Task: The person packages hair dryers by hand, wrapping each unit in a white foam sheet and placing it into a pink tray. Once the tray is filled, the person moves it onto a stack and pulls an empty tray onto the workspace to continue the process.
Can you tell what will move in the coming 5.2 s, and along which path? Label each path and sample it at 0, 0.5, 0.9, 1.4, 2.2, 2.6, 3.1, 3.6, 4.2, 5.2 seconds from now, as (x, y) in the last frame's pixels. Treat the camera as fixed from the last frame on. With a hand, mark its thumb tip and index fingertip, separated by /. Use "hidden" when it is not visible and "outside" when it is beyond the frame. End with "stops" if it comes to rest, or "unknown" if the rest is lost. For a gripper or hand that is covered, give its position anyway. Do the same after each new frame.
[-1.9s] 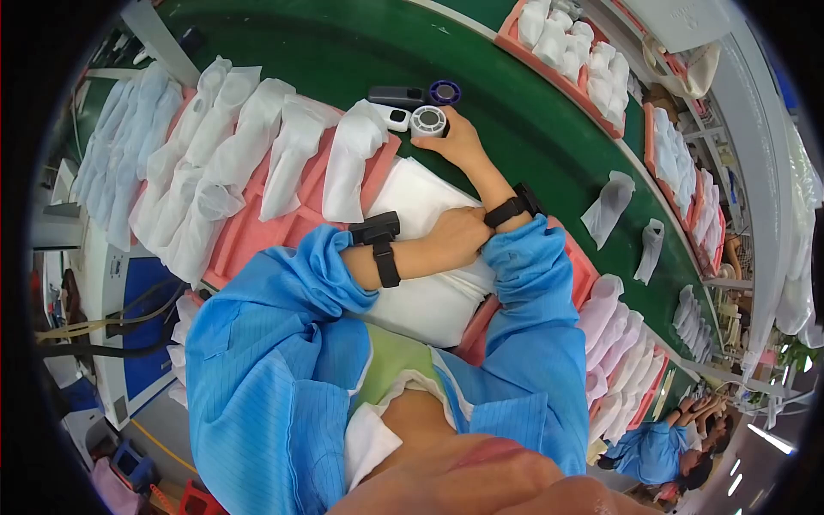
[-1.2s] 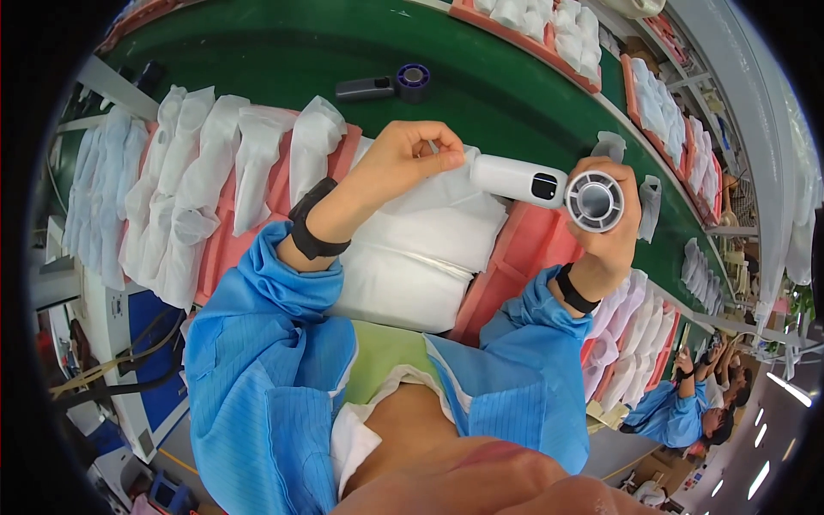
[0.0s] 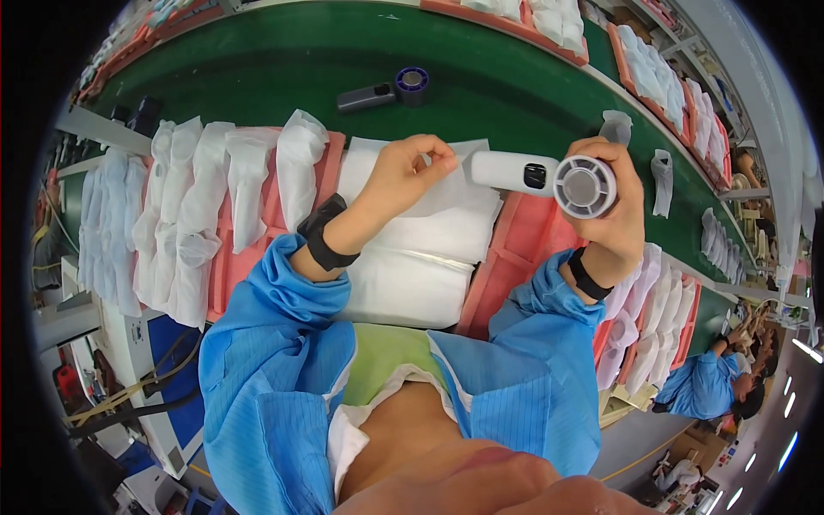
white hair dryer: (547, 176) (392, 146) (428, 128) (395, 117) (546, 99) (560, 117) stops
dark gray and purple hair dryer: (389, 91) (389, 91) (389, 91) (389, 91) (389, 91) (433, 104) (573, 148) (427, 152) (448, 129) (424, 113)
white foam sleeve: (438, 180) (400, 109) (460, 123) (424, 112) (547, 99) (560, 117) stops
white foam sleeve: hidden hidden hidden hidden (418, 202) (413, 196) (447, 189) (411, 108) (447, 124) (429, 107)
left hand: (453, 164)/(449, 164) (409, 125)/(420, 124) (453, 177)/(461, 137) (417, 140)/(400, 92) (466, 188)/(456, 174) (475, 230)/(470, 217) (460, 175)/(456, 175) (404, 114)/(411, 120) (456, 180)/(466, 164) (428, 150)/(388, 109)
right hand: (570, 206)/(583, 157) (428, 176)/(442, 107) (455, 146)/(486, 101) (440, 160)/(452, 128) (541, 130)/(556, 115) (454, 111)/(479, 82) (593, 161)/(607, 120) (442, 173)/(443, 124) (453, 146)/(479, 99) (448, 148)/(469, 127)

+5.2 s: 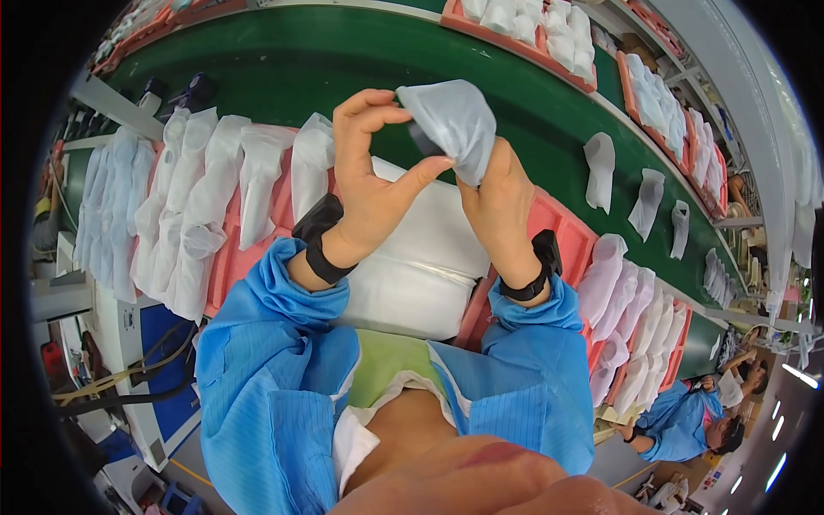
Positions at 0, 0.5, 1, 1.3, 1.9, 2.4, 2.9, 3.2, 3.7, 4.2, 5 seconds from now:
white hair dryer: (599, 169) (599, 169) (607, 164) (614, 167) (413, 145) (154, 157) (162, 154) (167, 153) (174, 150) stops
dark gray and purple hair dryer: (451, 129) (453, 124) (593, 166) stops
dark gray and purple hair dryer: (192, 95) (192, 95) (192, 95) (192, 95) (192, 95) (192, 95) (200, 112) (229, 107) (518, 159) (585, 159) (492, 166)
white foam sleeve: (599, 169) (599, 169) (607, 164) (614, 167) (413, 145) (154, 157) (162, 154) (167, 153) (174, 150) stops
white foam sleeve: (456, 124) (445, 123) (593, 166) stops
white foam sleeve: hidden hidden hidden hidden hidden hidden hidden hidden hidden (430, 199) (454, 151)
left hand: (448, 164)/(414, 121) (410, 127)/(397, 117) (464, 183)/(464, 177) (473, 189)/(473, 184) (425, 136)/(437, 107) (170, 158)/(156, 148) (238, 81)/(223, 68) (259, 90)/(245, 73) (514, 193)/(499, 124) (488, 242)/(481, 231) (446, 136)/(449, 140)
right hand: (463, 165)/(485, 146) (458, 180)/(479, 157) (589, 152)/(608, 151) (600, 182)/(603, 187) (472, 195)/(465, 158) (516, 182)/(510, 153) (524, 184)/(520, 158) (525, 174)/(524, 145) (509, 167)/(534, 130) (581, 171)/(607, 146) (478, 195)/(497, 133)

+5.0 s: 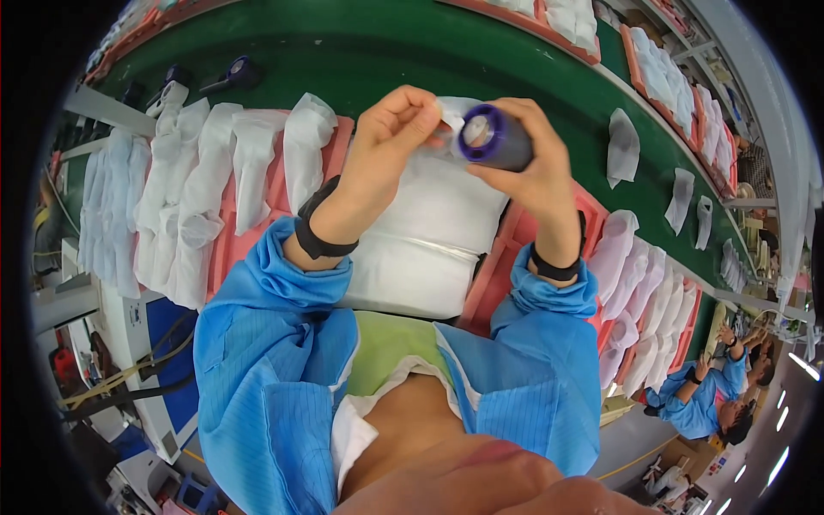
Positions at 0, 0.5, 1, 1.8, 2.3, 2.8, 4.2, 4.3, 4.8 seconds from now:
dark gray and purple hair dryer: (489, 136) (476, 126) (443, 114) (543, 75) (607, 139) stops
dark gray and purple hair dryer: (233, 76) (233, 76) (233, 76) (233, 76) (269, 72) (489, 107) (595, 167) (595, 172) (454, 122)
white foam sleeve: (448, 122) (470, 119) (463, 97) (542, 75) (607, 139) stops
white foam sleeve: hidden hidden hidden hidden hidden (410, 183) (455, 198) (459, 194) (420, 98)
left hand: (439, 107)/(443, 112) (471, 176)/(489, 152) (446, 134)/(445, 78) (366, 63)/(357, 51) (306, 73)/(283, 51) (478, 196)/(479, 163) (473, 197)/(463, 192) (471, 184)/(462, 181) (406, 89)/(408, 91)
right hand: (476, 169)/(494, 104) (470, 144)/(499, 83) (446, 156)/(459, 107) (532, 119)/(550, 106) (508, 109)/(533, 76) (480, 123)/(504, 95) (597, 191)/(613, 146) (600, 198)/(615, 149) (445, 151)/(462, 92)

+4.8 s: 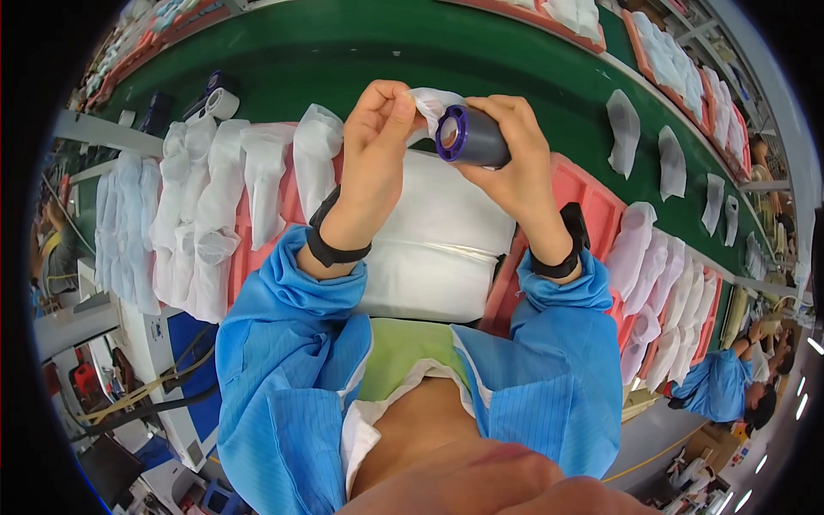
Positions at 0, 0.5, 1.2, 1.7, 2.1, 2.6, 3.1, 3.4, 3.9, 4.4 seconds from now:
dark gray and purple hair dryer: (469, 134) (497, 119) (472, 96) (439, 109) (582, 94) (610, 131) stops
white hair dryer: (218, 106) (218, 106) (218, 106) (218, 106) (233, 106) (425, 112) (580, 127) (589, 173) (463, 141) (449, 109)
white foam sleeve: (431, 109) (484, 111) (484, 91) (440, 109) (582, 94) (610, 131) stops
white foam sleeve: hidden hidden hidden hidden hidden (419, 202) (435, 186) (464, 188) (431, 101) (452, 105)
left hand: (416, 96)/(418, 98) (480, 169)/(495, 130) (441, 120)/(411, 76) (394, 88)/(381, 76) (267, 76)/(236, 68) (431, 119)/(414, 77) (489, 214)/(484, 203) (484, 175)/(478, 175) (440, 127)/(439, 118) (474, 147)/(477, 112)
right hand: (461, 156)/(474, 95) (488, 138)/(516, 84) (484, 137)/(503, 115) (496, 155)/(498, 129) (576, 118)/(592, 97) (453, 134)/(477, 81) (576, 147)/(593, 108) (603, 201)/(611, 142) (461, 164)/(470, 94) (466, 151)/(491, 91)

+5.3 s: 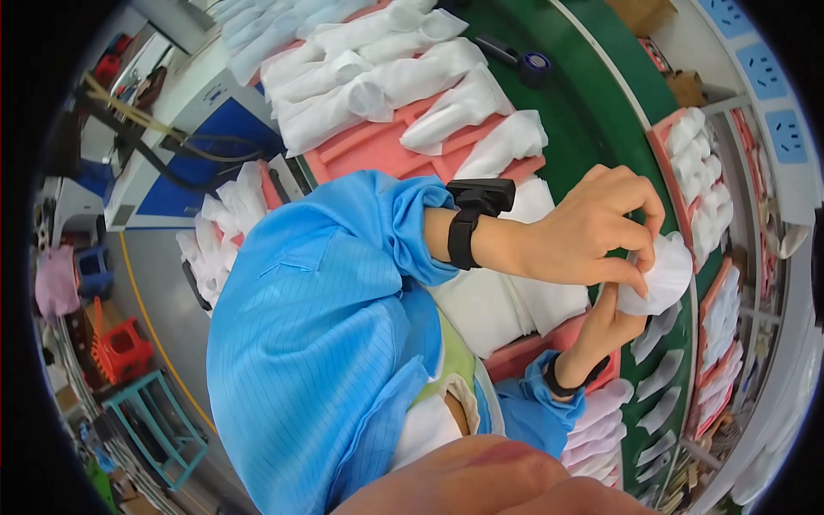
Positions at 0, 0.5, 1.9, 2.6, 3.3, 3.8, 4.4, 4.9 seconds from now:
white hair dryer: (654, 274) (560, 243) hidden (368, 136) stops
dark gray and purple hair dryer: (519, 61) (519, 61) (540, 91) (666, 295) (655, 296) (640, 285) (589, 255) (619, 260)
white foam sleeve: (654, 274) (562, 240) hidden (365, 138) stops
white foam sleeve: hidden hidden (534, 236) (534, 236) (593, 264) (623, 246) (598, 232) (618, 254)
left hand: (631, 286)/(629, 266) (544, 213)/(548, 178) (548, 111)/(554, 80) (544, 295)/(555, 282) (613, 265)/(608, 264) (621, 300)/(627, 296) (573, 279)/(610, 256) (587, 279)/(595, 256)
right hand: (612, 271)/(632, 258) (542, 286)/(550, 252) (616, 275)/(628, 256) (646, 281)/(675, 286) (629, 307)/(665, 295) (619, 269)/(667, 251) (567, 278)/(626, 239) (585, 253)/(601, 238)

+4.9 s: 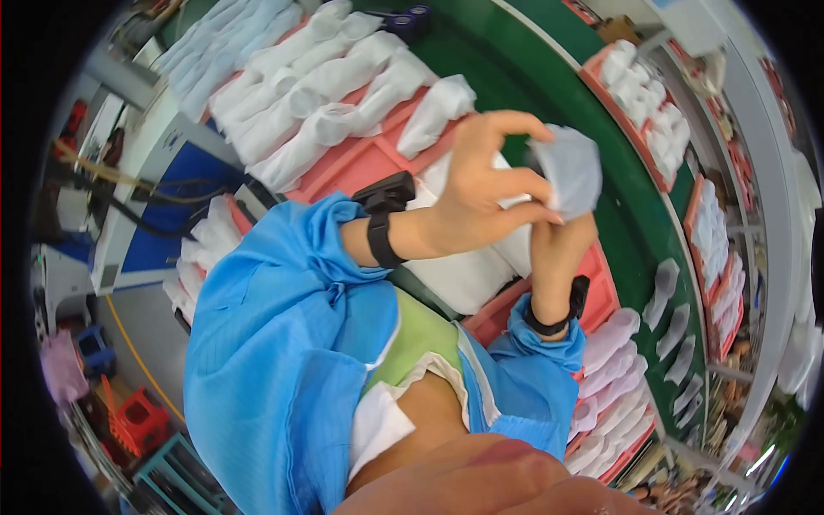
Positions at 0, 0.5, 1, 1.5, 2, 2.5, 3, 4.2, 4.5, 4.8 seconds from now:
white hair dryer: (303, 39) (315, 72) (333, 119) (360, 181) (536, 8) stops
dark gray and purple hair dryer: (568, 174) (603, 155) (603, 181) (614, 189) stops
white foam sleeve: (303, 39) (315, 72) (333, 119) (360, 181) (536, 8) stops
white foam sleeve: (568, 174) (603, 155) (603, 180) (614, 189) stops
pink tray: (337, 118) (337, 118) (337, 118) (337, 118) (346, 124) (345, 117) (347, 115) (497, 32) (505, 37) (519, 28)
left hand: (545, 206)/(542, 177) (333, 55)/(325, 39) (302, 49)/(301, 29) (329, 169)/(318, 142) (236, 98)/(235, 103) (250, 78)/(258, 80) (251, 86)/(260, 74) outside (424, 1)/(420, 12) outside
right hand: (543, 194)/(553, 174) (582, 185)/(593, 176) (587, 178)/(602, 163) (403, 257)/(401, 229) (353, 220)/(351, 228) (389, 185)/(393, 184) (407, 176)/(428, 150) (550, 78)/(557, 72) (555, 108)/(559, 108) (556, 97)/(559, 96)

